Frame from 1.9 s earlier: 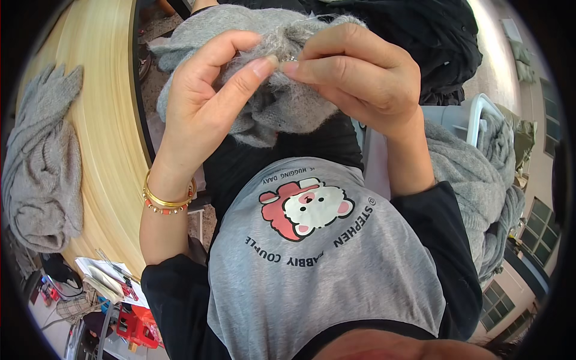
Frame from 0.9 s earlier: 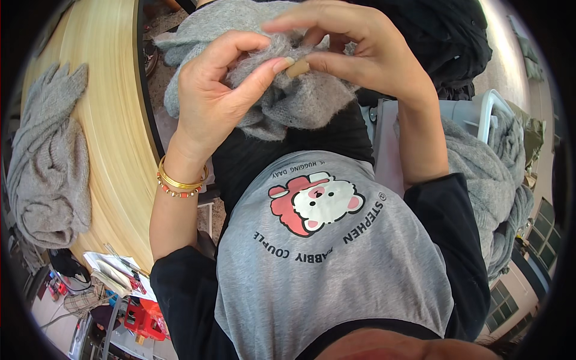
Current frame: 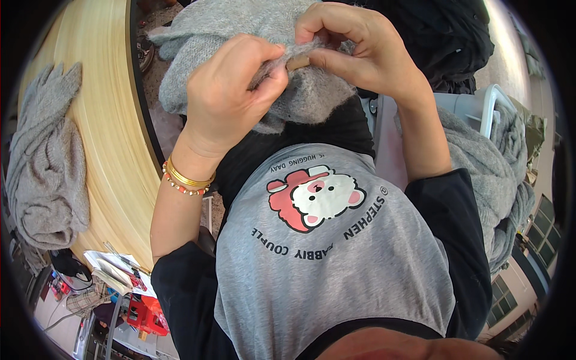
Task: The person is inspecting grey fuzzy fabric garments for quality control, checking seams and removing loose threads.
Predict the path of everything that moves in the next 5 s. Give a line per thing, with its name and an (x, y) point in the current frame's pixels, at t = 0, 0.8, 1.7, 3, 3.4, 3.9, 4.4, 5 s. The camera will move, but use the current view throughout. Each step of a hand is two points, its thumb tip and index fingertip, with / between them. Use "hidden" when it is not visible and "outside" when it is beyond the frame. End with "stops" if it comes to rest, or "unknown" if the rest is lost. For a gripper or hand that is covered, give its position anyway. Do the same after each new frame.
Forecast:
grey fuzzy sweater: (265, 49) (276, 41) (295, 56) (263, 56) (254, 63) (258, 63) (261, 51) (264, 67)
left hand: (277, 64)/(279, 51) (282, 69)/(296, 62) outside (243, 30)/(256, 30) (218, 28)/(235, 24) (233, 39)/(247, 32) (216, 24)/(232, 20) (257, 53)/(269, 42)
right hand: (308, 55)/(310, 42) (313, 51)/(293, 42) (345, 63)/(334, 41) (272, 55)/(271, 40) (272, 43)/(268, 38) (267, 53)/(263, 47) (321, 57)/(305, 36) (307, 70)/(291, 53)

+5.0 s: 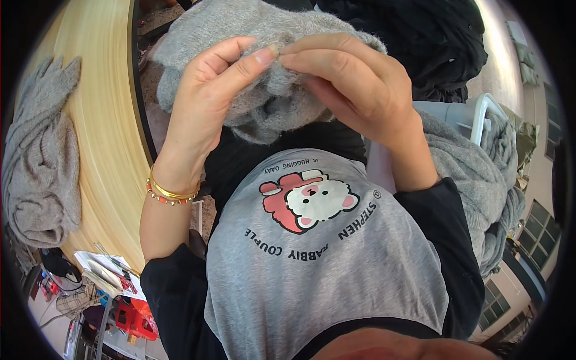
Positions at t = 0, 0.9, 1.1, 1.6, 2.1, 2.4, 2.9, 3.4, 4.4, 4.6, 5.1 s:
grey fuzzy sweater: (265, 72) (259, 63) (257, 66) (264, 73) (266, 56) (272, 56) (270, 65) (258, 59) (278, 59) (276, 54) (272, 30)
left hand: (260, 58)/(271, 47) (277, 74)/(260, 49) (270, 71)/(258, 51) (265, 76)/(269, 63) (273, 87)/(279, 75) (266, 75)/(271, 64) (251, 60)/(249, 45) (220, 27)/(234, 27) (250, 25)/(264, 25) (237, 20)/(270, 11) (267, 51)/(274, 39)
right hand: (307, 77)/(294, 59) (298, 68)/(287, 56) (308, 58)/(285, 34) (305, 72)/(301, 56) (317, 78)/(317, 66) (301, 74)/(303, 70) (318, 41)/(310, 22) (331, 79)/(327, 63) (296, 63)/(290, 51) (291, 66)/(283, 56) (292, 73)/(298, 64)

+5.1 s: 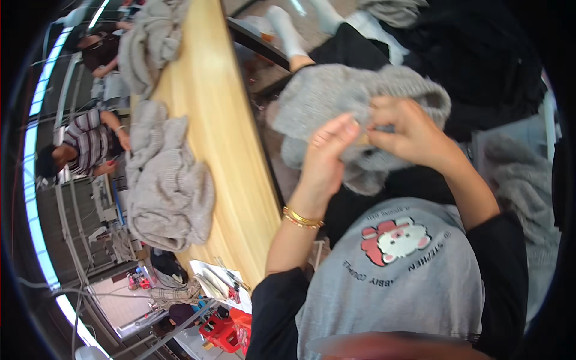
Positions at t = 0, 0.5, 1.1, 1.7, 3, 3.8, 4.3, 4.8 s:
grey fuzzy sweater: (351, 108) (353, 115) (358, 122) (348, 103) (375, 120) (362, 125) (349, 131) (343, 143)
left hand: (351, 127)/(355, 114) (378, 125)/(378, 115) (326, 114)/(336, 107) (358, 130)/(365, 132) (335, 105)/(347, 102) (361, 132)/(360, 116) (363, 141)/(345, 124) (351, 143)/(339, 132)
right hand: (373, 139)/(377, 131) (415, 135)/(411, 111) (450, 121)/(440, 105) (375, 139)/(377, 132) (444, 102)/(437, 88) (391, 141)/(381, 135) (380, 132)/(364, 129) (361, 134)/(346, 126)

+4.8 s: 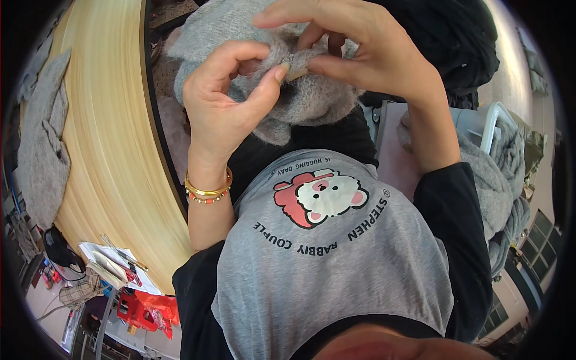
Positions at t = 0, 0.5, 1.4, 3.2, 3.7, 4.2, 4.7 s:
grey fuzzy sweater: (275, 67) (275, 71) (285, 70) (283, 83) (281, 65) (284, 69) (287, 68)
left hand: (280, 73)/(268, 54) (279, 74)/(280, 61) (289, 82)/(293, 71) (293, 87)/(296, 74) (296, 91)/(298, 81) (298, 102)/(302, 94) (302, 104)/(306, 98)
right hand: (310, 58)/(297, 40) (312, 67)/(297, 50) (342, 80)/(342, 63) (332, 91)/(326, 72) (336, 94)/(338, 81) (343, 100)/(346, 89) (342, 101)/(342, 98)

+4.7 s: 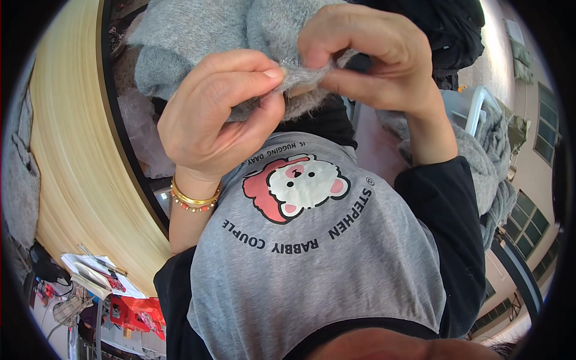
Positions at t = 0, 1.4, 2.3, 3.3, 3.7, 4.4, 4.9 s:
grey fuzzy sweater: (252, 40) (224, 39) hidden hidden hidden hidden hidden
right hand: (319, 77)/(320, 73) (263, 62)/outside unknown

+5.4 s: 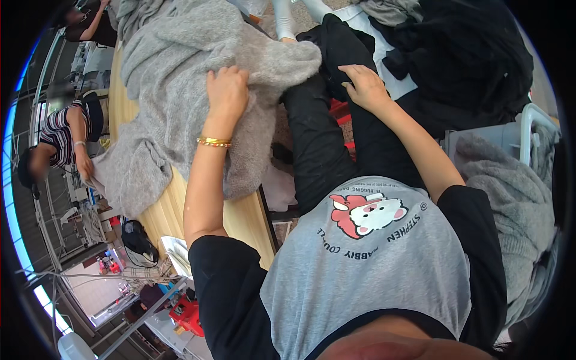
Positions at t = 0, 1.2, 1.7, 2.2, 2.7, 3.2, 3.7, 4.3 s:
grey fuzzy sweater: (203, 85) (226, 117) (251, 111) (295, 100) (342, 133) (354, 122) (350, 122) (342, 137)
left hand: (244, 85)/(245, 70) (277, 115)/(274, 108) unknown
right hand: (347, 84)/(342, 66) (300, 104)/(291, 85) (305, 55)/(297, 51) (485, 4)/outside (323, 90)/(325, 76) (391, 56)/(387, 61) (371, 45)/(366, 37) (351, 132)/(330, 126)

